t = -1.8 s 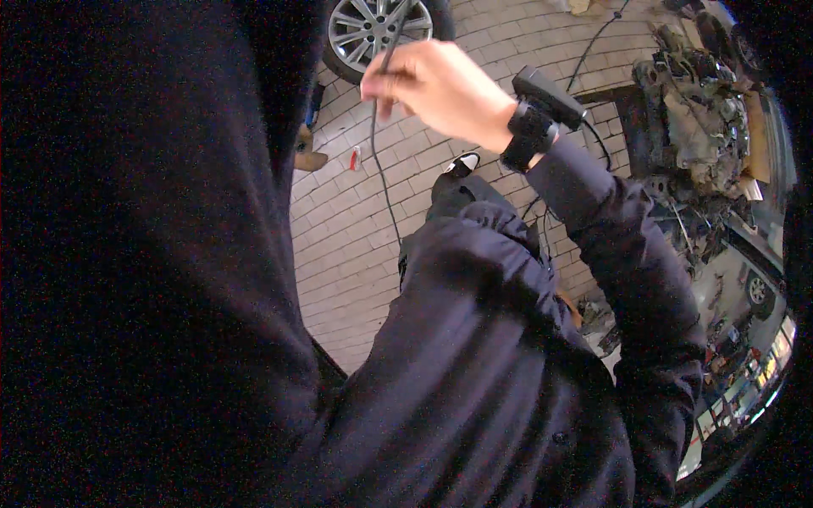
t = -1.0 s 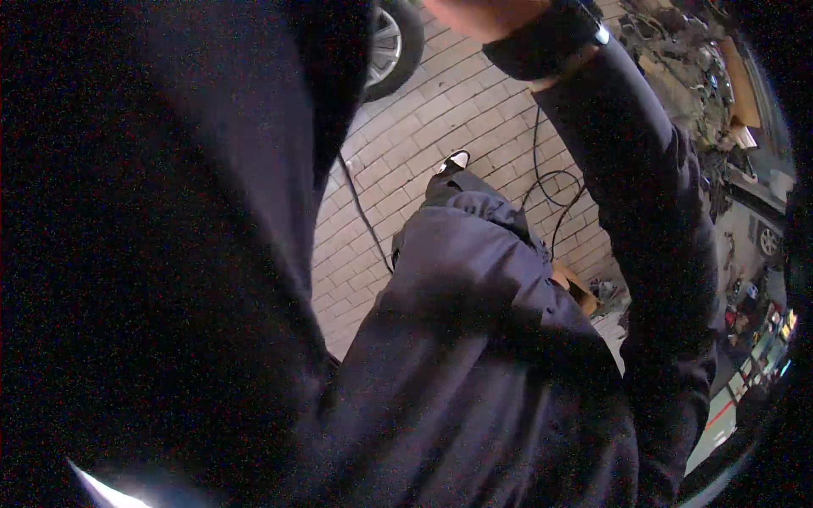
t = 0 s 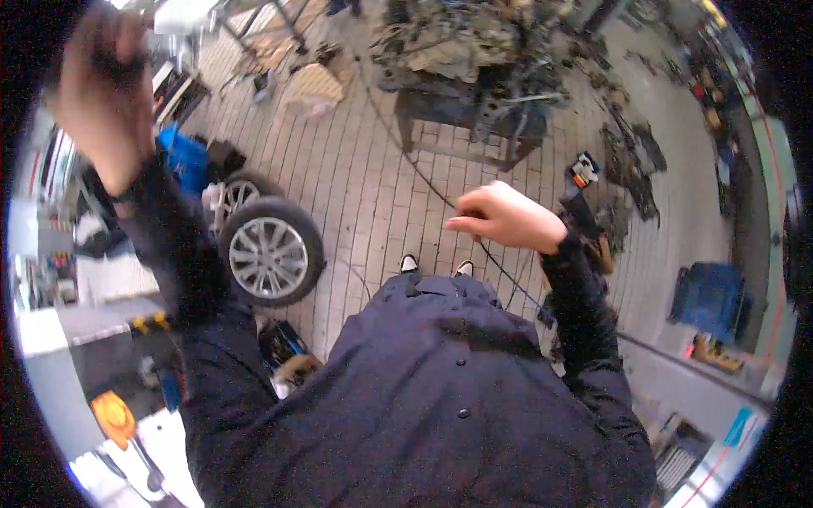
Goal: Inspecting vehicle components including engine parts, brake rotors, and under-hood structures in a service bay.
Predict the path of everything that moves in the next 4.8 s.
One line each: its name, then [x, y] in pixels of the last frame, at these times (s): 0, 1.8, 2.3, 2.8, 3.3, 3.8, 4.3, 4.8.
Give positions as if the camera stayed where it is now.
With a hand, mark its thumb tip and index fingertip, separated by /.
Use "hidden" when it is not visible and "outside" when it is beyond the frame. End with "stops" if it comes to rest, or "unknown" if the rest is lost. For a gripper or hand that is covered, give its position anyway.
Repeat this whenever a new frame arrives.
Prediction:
bunch of green-handled screwdriver and wrenches: [117, 44] [518, 326] [539, 352] [443, 286] [451, 295] hidden hidden hidden
right hand: [453, 224]/[474, 226] [568, 398]/[563, 394] [561, 446]/[553, 445] [520, 443]/[518, 438] [502, 476]/[499, 473] outside outside outside

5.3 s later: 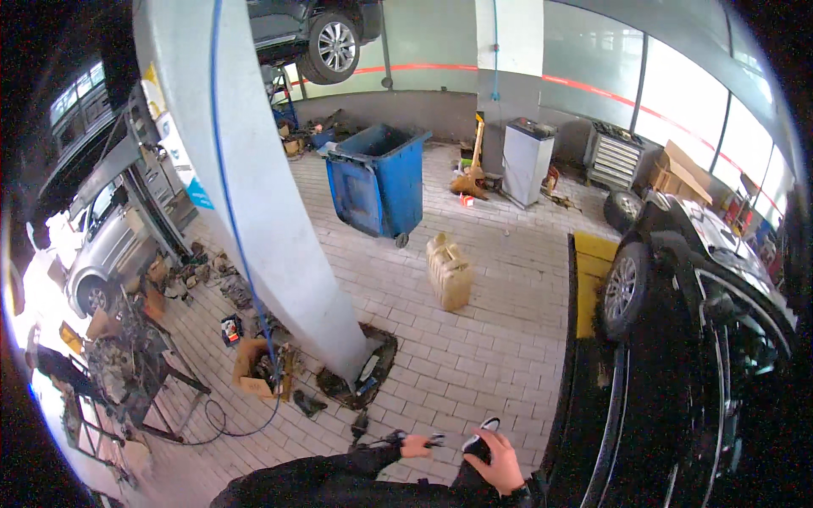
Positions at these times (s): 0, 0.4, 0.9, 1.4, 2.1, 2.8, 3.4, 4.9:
bunch of green-handled screwdriver and wrenches: [432, 442] [365, 397] [434, 319] [475, 208] [490, 130] [470, 103] [457, 107] [503, 219]
left hand: [430, 451]/[428, 451] [376, 409]/[374, 411] [444, 314]/[441, 319] [480, 208]/[482, 211] [489, 126]/[489, 126] [477, 104]/[477, 105] [461, 105]/[462, 107] [504, 221]/[499, 219]
right hand: [468, 458]/[476, 432] [570, 295]/[570, 290] [566, 231]/[565, 229] [571, 189]/[570, 190] [536, 128]/[534, 128] [492, 115]/[489, 114] [477, 133]/[478, 136] [495, 243]/[499, 243]

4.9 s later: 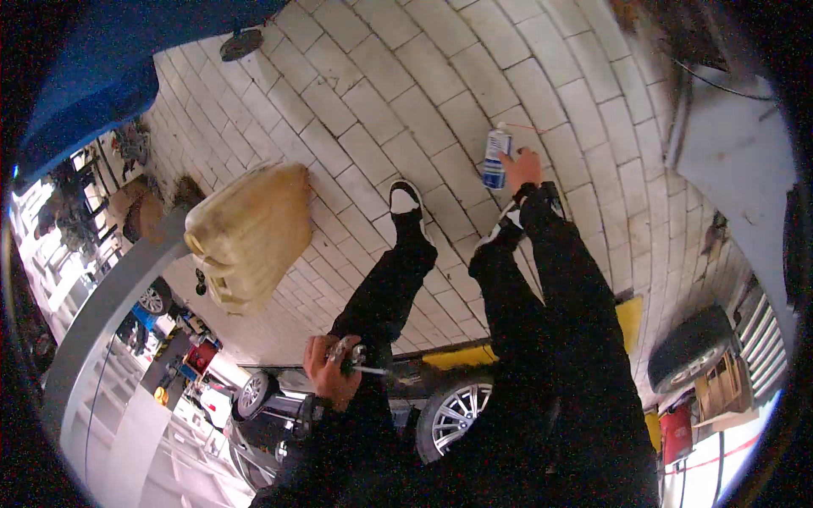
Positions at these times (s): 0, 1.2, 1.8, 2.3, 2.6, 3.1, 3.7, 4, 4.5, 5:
bunch of green-handled screwdriver and wrenches: [352, 362] [353, 353] [79, 447] hidden hidden hidden hidden hidden hidden hidden
small blue and white spray can: [497, 157] [516, 156] stops
right hand: [502, 155]/[520, 155] [541, 227]/[570, 202] unknown

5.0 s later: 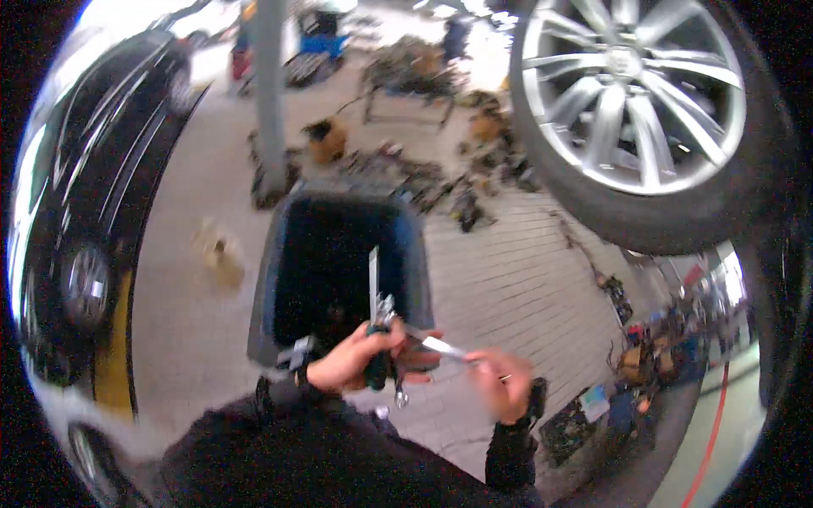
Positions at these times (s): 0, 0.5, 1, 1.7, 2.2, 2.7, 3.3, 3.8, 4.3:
bunch of green-handled screwdriver and wrenches: [380, 333] [298, 320] [322, 302] [292, 294] [300, 286] [312, 286] [359, 282] [422, 201] [502, 135]
silver combination wrench: [447, 349] [678, 194] [638, 114] [633, 88] [620, 79] [628, 79] [629, 81] [622, 80] [615, 80]
left hand: [398, 333]/[397, 345] [314, 318]/[310, 331] [340, 309]/[332, 318] [307, 301]/[301, 309] [314, 296]/[308, 305] [327, 293]/[322, 302] [373, 292]/[364, 300] [452, 224]/[437, 232] [526, 149]/[517, 160]
right hand: [483, 362]/[475, 351] [689, 225]/[695, 219] [642, 134]/[648, 127] [637, 104]/[641, 98] [594, 91]/[596, 85] [595, 91]/[595, 79] [590, 89]/[591, 80] [600, 101]/[593, 84] [593, 96]/[593, 88]

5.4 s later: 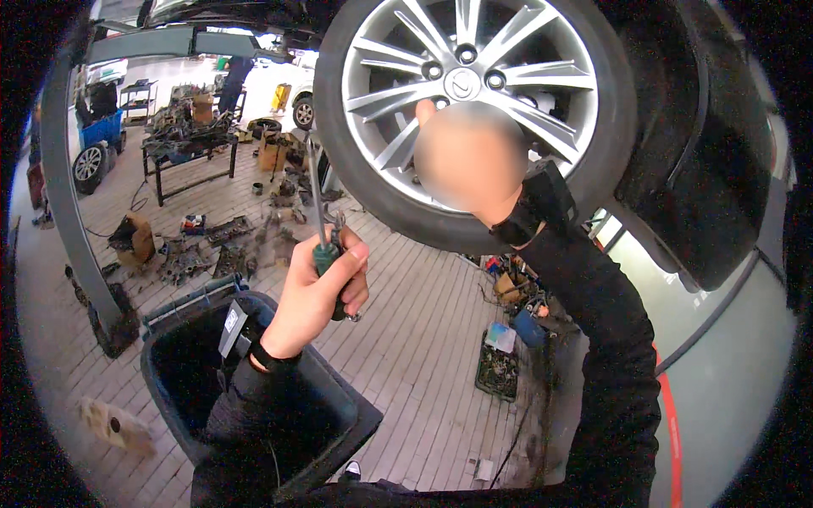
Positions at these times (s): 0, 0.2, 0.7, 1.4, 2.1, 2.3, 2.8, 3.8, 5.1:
bunch of green-handled screwdriver and wrenches: [328, 254] [325, 254] [297, 259] [435, 360] [532, 382] [529, 390] [529, 355] [520, 349] [541, 355]
silver combination wrench: hidden hidden [463, 117] [455, 377] [535, 394] [532, 403] hidden hidden hidden
left hand: [363, 249]/[357, 261] [358, 249]/[353, 262] [333, 257]/[328, 270] [460, 354]/[454, 367] [539, 378]/[534, 383] [537, 380]/[530, 389] [537, 348]/[534, 353] [526, 341]/[522, 345] [538, 342]/[539, 348]
right hand: [437, 134]/[435, 118] [449, 132]/[446, 116] [454, 155]/[448, 137] [471, 418]/[485, 407] [526, 418]/[540, 402] [530, 421]/[538, 409] [565, 384]/[567, 382] [601, 371]/[600, 370] [620, 267]/[622, 259]

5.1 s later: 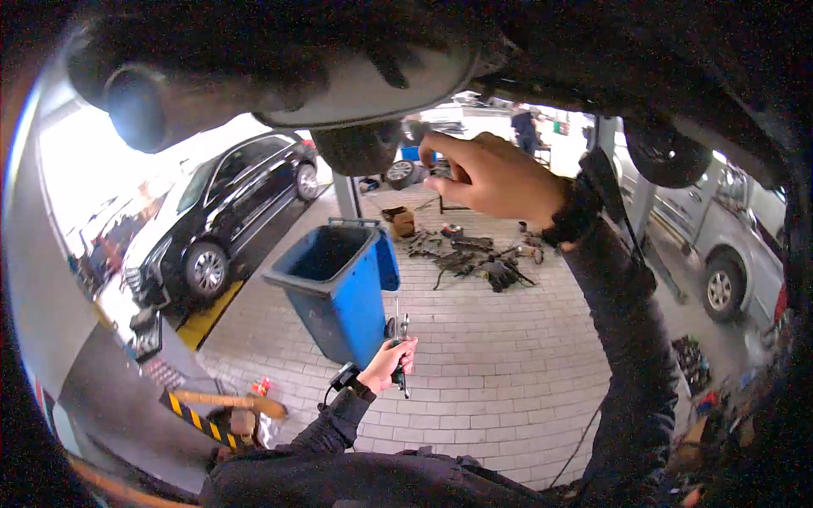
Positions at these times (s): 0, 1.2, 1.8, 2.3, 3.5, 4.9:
bunch of green-handled screwdriver and wrenches: [398, 356] [353, 398] [343, 393] [389, 400] [415, 404] [366, 423]
left hand: [414, 342]/[408, 351] [362, 385]/[361, 390] [354, 382]/[349, 390] [403, 387]/[393, 398] [430, 381]/[427, 390] [356, 400]/[357, 412]
right hand: [436, 187]/[435, 162] [288, 270]/[297, 223] [259, 274]/[263, 207] [471, 403]/[483, 389] [551, 464]/[554, 465] [495, 402]/[497, 399]

